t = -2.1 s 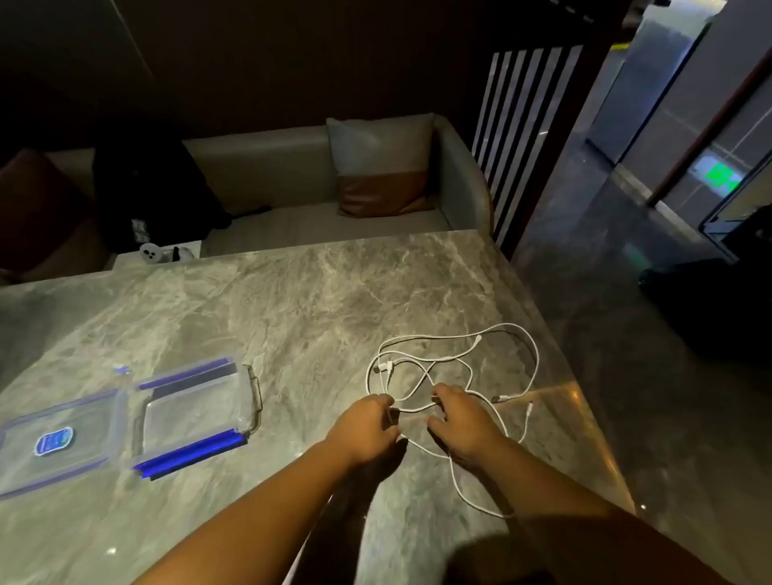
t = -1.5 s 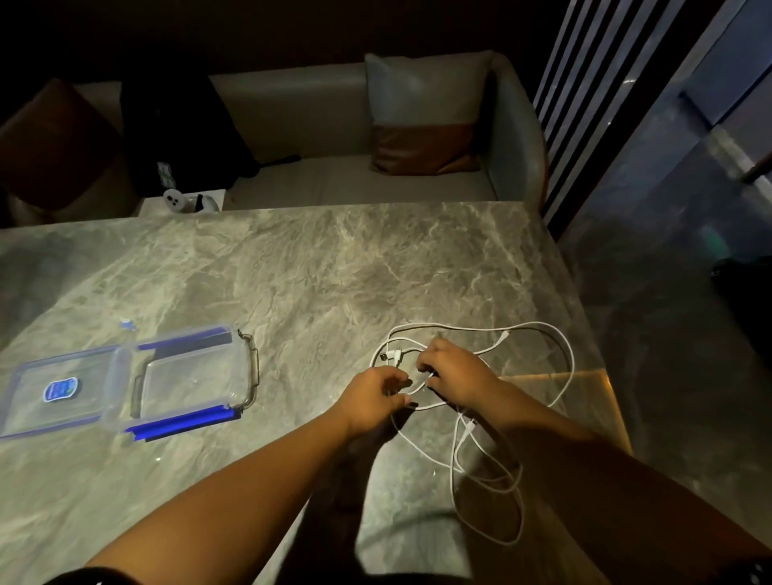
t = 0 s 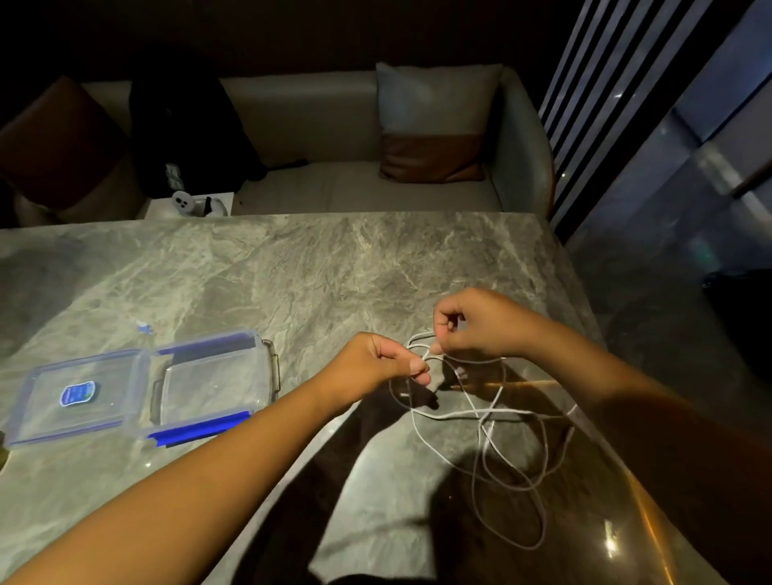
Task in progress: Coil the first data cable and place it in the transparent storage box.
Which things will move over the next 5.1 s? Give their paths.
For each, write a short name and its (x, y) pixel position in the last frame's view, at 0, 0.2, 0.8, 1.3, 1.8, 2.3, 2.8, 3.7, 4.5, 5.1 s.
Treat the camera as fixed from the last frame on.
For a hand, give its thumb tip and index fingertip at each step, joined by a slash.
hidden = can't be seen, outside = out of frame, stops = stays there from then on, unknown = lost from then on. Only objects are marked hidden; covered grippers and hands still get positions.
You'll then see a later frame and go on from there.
white data cable: (444, 374) (421, 366) (227, 274) (67, 235) (144, 329) (75, 397) (95, 430) (77, 425) (196, 365) (155, 368)
left hand: (419, 365)/(423, 371) (390, 359)/(401, 365) (194, 363)/(279, 341) (82, 414)/(166, 360) (50, 456)/(128, 344) (84, 351)/(140, 245) (140, 372)/(204, 293) (191, 503)/(287, 448) (188, 418)/(286, 345) (172, 342)/(235, 274)
right hand: (432, 350)/(442, 343) (400, 343)/(413, 336) (222, 248)/(255, 249) (83, 215)/(128, 220) (252, 218)/(252, 238) (107, 443)/(98, 490) (128, 533)/(98, 584) outside (266, 298)/(237, 320) (165, 416)/(164, 421)

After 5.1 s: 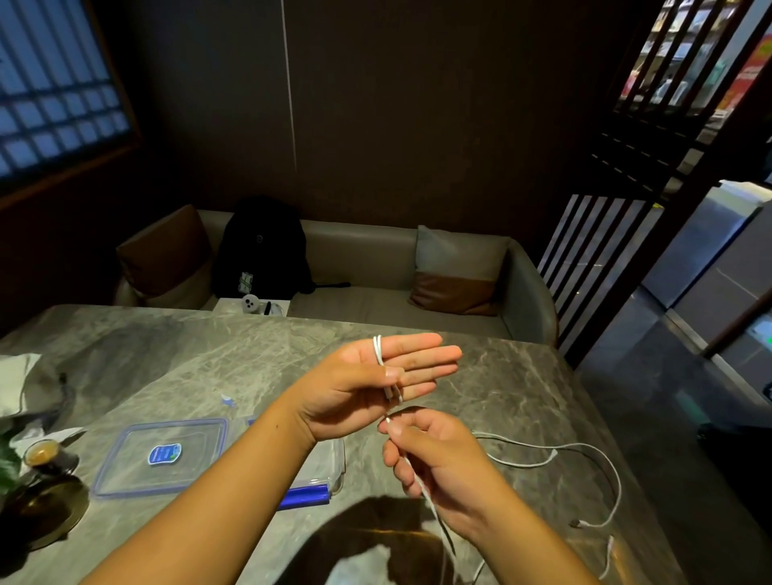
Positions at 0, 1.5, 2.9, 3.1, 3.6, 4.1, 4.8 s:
white data cable: (391, 392) (430, 386) (388, 371) (386, 377) (396, 387) (422, 395) (429, 392)
left hand: (408, 376)/(441, 343) (457, 410)/(484, 388) (407, 351)/(441, 330) (402, 357)/(434, 339) (411, 375)/(436, 362) (431, 419)/(464, 386) (449, 402)/(483, 385)
right hand: (383, 427)/(379, 432) (434, 303)/(436, 322) (385, 408)/(370, 444) (393, 432)/(382, 458) (458, 391)/(454, 406) (469, 324)/(471, 335) (446, 290)/(446, 307)

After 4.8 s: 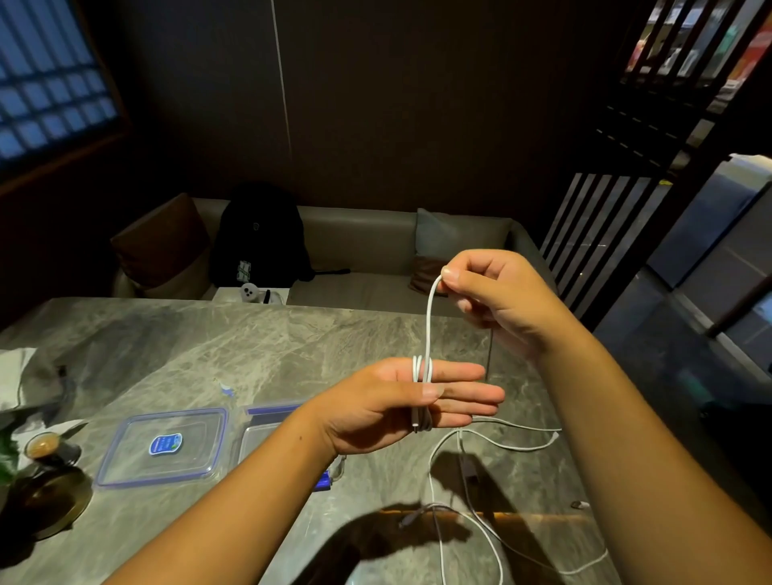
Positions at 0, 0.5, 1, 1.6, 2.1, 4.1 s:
white data cable: (423, 380) (428, 373) (409, 366) (406, 372) (449, 403) (399, 375)
left hand: (444, 390)/(480, 371) (453, 379)/(495, 362) (431, 359)/(466, 339) (424, 363)/(450, 347) (470, 408)/(501, 398) (417, 360)/(448, 346)
right hand: (440, 273)/(440, 292) (429, 297)/(435, 319) (404, 417)/(398, 423) (447, 428)/(444, 395) (522, 342)/(517, 319) (392, 433)/(387, 433)

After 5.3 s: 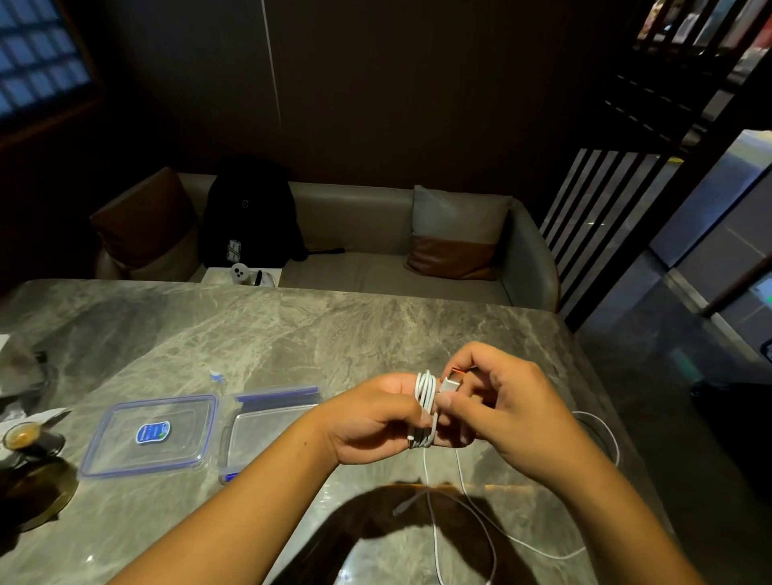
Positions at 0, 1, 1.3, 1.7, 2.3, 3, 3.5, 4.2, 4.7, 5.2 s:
white data cable: (425, 408) (433, 416) (441, 413) (442, 418) (450, 382) (412, 387) (407, 389) (397, 382) (403, 386) (395, 386)
left hand: (431, 423)/(468, 402) (455, 399)/(490, 407) (461, 400)/(488, 404) (457, 401)/(487, 412) (442, 375)/(456, 391) (402, 365)/(410, 367) (396, 364)/(405, 368) (388, 359)/(395, 361) (391, 365)/(399, 368) (371, 358)/(387, 363)
right hand: (439, 396)/(447, 390) (441, 378)/(420, 369) (448, 380)/(429, 372) (453, 381)/(435, 377) (456, 368)/(447, 369) (437, 364)/(440, 367) (432, 355)/(435, 353) (405, 389)/(403, 365) (399, 392)/(406, 356) (421, 371)/(418, 366)

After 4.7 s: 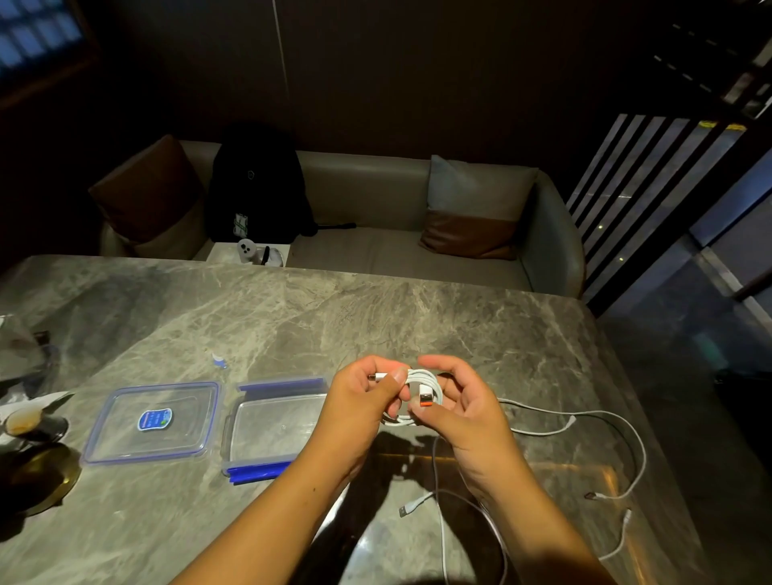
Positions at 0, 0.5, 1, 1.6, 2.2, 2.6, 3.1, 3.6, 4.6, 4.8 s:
white data cable: (413, 396) (403, 396) (399, 400) (386, 409) (398, 401) (388, 395) (290, 397) (257, 407) (271, 408) (270, 414)
left hand: (400, 370)/(408, 373) (377, 361)/(396, 367) (358, 347)/(376, 354) (362, 359)/(369, 373) (390, 384)/(376, 376) (374, 393)/(376, 382) (278, 392)/(284, 390) (252, 409)/(256, 403) (255, 414)/(259, 420) (259, 416)/(263, 432)
right hand: (408, 406)/(417, 363) (433, 380)/(430, 376) (438, 386)/(437, 400) (409, 393)/(401, 387) (411, 396)/(407, 395) (406, 384)/(400, 388) (310, 392)/(304, 399) (274, 408)/(271, 411) (283, 410)/(293, 420) (281, 409)/(290, 415)

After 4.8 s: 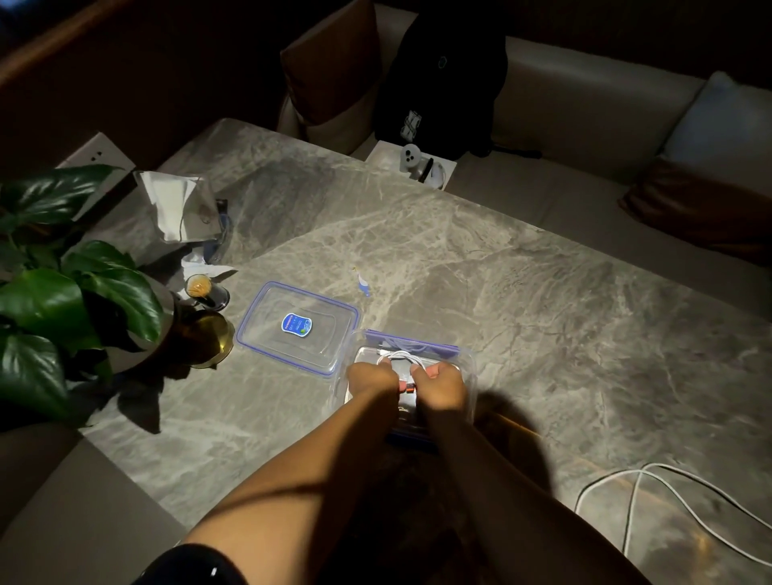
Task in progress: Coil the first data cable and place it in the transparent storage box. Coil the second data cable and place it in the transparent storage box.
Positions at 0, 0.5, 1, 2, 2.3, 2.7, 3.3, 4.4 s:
white data cable: (402, 367) (393, 368) (379, 370) (396, 370) (397, 364) (388, 359) stops
left hand: (388, 358)/(387, 375) (378, 360)/(386, 374) (371, 362)/(381, 377) (385, 357)/(392, 371) (396, 372)/(397, 369) (407, 386)/(410, 382) (486, 460)/(480, 411) (642, 564)/(634, 520)
right hand: (414, 365)/(421, 375) (415, 368)/(414, 385) (409, 384)/(402, 389) (418, 377)/(413, 392) (419, 379)/(412, 388) (432, 390)/(433, 390) (496, 475)/(525, 430) outside/(698, 581)

